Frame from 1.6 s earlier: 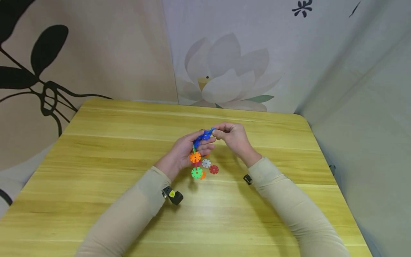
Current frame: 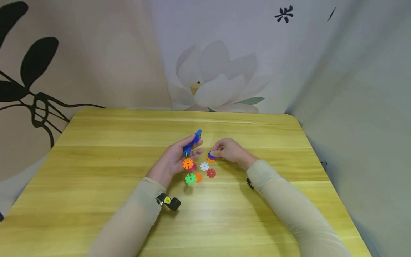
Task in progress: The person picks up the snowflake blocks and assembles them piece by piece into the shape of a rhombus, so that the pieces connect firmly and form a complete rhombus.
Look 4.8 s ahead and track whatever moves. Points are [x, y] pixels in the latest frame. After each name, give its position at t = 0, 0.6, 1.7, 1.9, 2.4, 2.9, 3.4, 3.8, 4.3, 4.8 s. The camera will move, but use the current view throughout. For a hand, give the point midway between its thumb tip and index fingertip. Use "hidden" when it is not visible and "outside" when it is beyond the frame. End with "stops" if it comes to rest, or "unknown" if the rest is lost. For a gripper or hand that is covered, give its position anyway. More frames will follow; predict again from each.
multicolored snowflake block chain: [188, 158] [186, 156] [189, 156] [188, 159] [186, 161] [184, 163] [184, 166] [182, 167] [180, 164] [185, 164]
blue snowflake block: [211, 156] [216, 133] [205, 129] [205, 133] [203, 135] [201, 137] [201, 139] [202, 142] [195, 138] [191, 137]
right hand: [208, 153] [212, 130] [202, 127] [201, 131] [199, 133] [197, 137] [196, 138] [198, 138] [206, 152] [205, 158]

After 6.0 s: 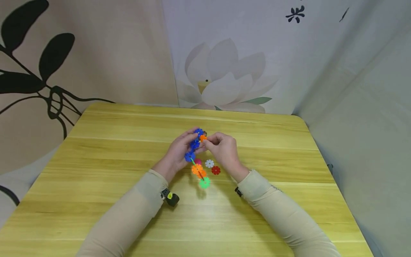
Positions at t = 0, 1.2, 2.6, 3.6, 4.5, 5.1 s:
multicolored snowflake block chain: [193, 160] [198, 164] [198, 167] [199, 168] [199, 168] [202, 165]

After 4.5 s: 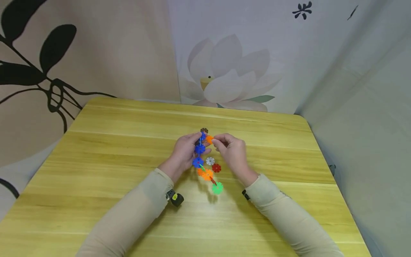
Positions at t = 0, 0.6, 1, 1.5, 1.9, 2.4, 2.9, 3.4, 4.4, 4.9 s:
multicolored snowflake block chain: [200, 166] [203, 163] [204, 164] [204, 164] [207, 165] [207, 171] [214, 190] [202, 184] [207, 178] [204, 179]
orange snowflake block: [209, 139] [207, 139] [208, 140] [208, 140] [208, 141] [209, 142] [207, 142] [200, 142] [209, 148] [210, 150]
right hand: [209, 140] [206, 141] [207, 142] [207, 143] [206, 142] [206, 144] [204, 142] [197, 188] [200, 174] [199, 177]

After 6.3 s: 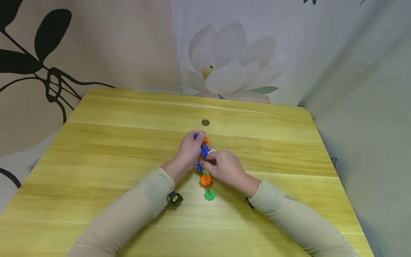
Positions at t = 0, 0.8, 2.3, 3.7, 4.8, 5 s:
multicolored snowflake block chain: [202, 170] [205, 156] [211, 162] stops
right hand: [199, 165] [207, 162] stops

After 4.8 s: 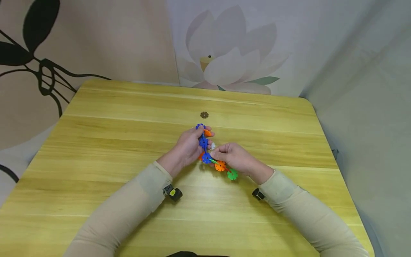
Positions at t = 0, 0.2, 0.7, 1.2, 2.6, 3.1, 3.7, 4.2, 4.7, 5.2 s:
multicolored snowflake block chain: [209, 159] [209, 159] [209, 160] [209, 159] [189, 143] [187, 141] [186, 145] [186, 145] [194, 148] [196, 150]
blue snowflake block: [200, 128] [200, 127] [202, 130] [201, 130] [193, 115] [192, 113] [190, 116] [188, 118] [193, 118] [192, 122]
orange snowflake block: [208, 133] [207, 132] [209, 136] [207, 134] [196, 122] [196, 120] [193, 123] [192, 124] [199, 126] [199, 128]
red snowflake block: hidden hidden hidden hidden [218, 156] [218, 154] [216, 144] [218, 151] hidden hidden
left hand: [203, 127] [203, 127] [204, 131] [203, 130] [190, 124] [189, 123] [188, 126] [185, 129] [194, 127] [193, 124]
right hand: [206, 157] [206, 155] [206, 159] [205, 156] [203, 142] [209, 154] [214, 146] [215, 147] [191, 153] [197, 156]

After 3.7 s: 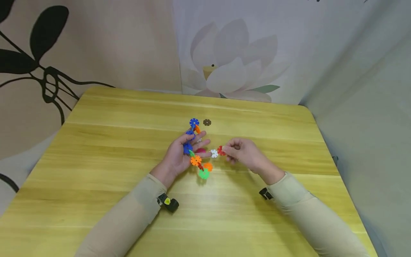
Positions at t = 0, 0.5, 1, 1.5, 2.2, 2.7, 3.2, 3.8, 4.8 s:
multicolored snowflake block chain: [190, 151] [190, 152] [199, 155] [200, 157] [209, 159] [209, 160] [203, 151] [212, 154] [216, 163]
blue snowflake block: [194, 123] [192, 125] [197, 125] [196, 129] [184, 149] [184, 155] [176, 151] [188, 151] [197, 155]
orange snowflake block: [197, 129] [196, 131] [203, 132] [203, 135] [191, 147] [191, 151] [182, 147] [195, 146] [203, 151]
red snowflake block: [221, 151] [222, 158] hidden hidden hidden hidden [226, 157] [217, 143] [211, 150]
left hand: [192, 133] [190, 136] [198, 134] [197, 130] [199, 141] [202, 140] [192, 133] [201, 134] [212, 140]
right hand: [219, 153] [219, 154] [196, 160] [201, 163] [213, 152] [212, 154] [223, 154] [216, 142] [207, 147]

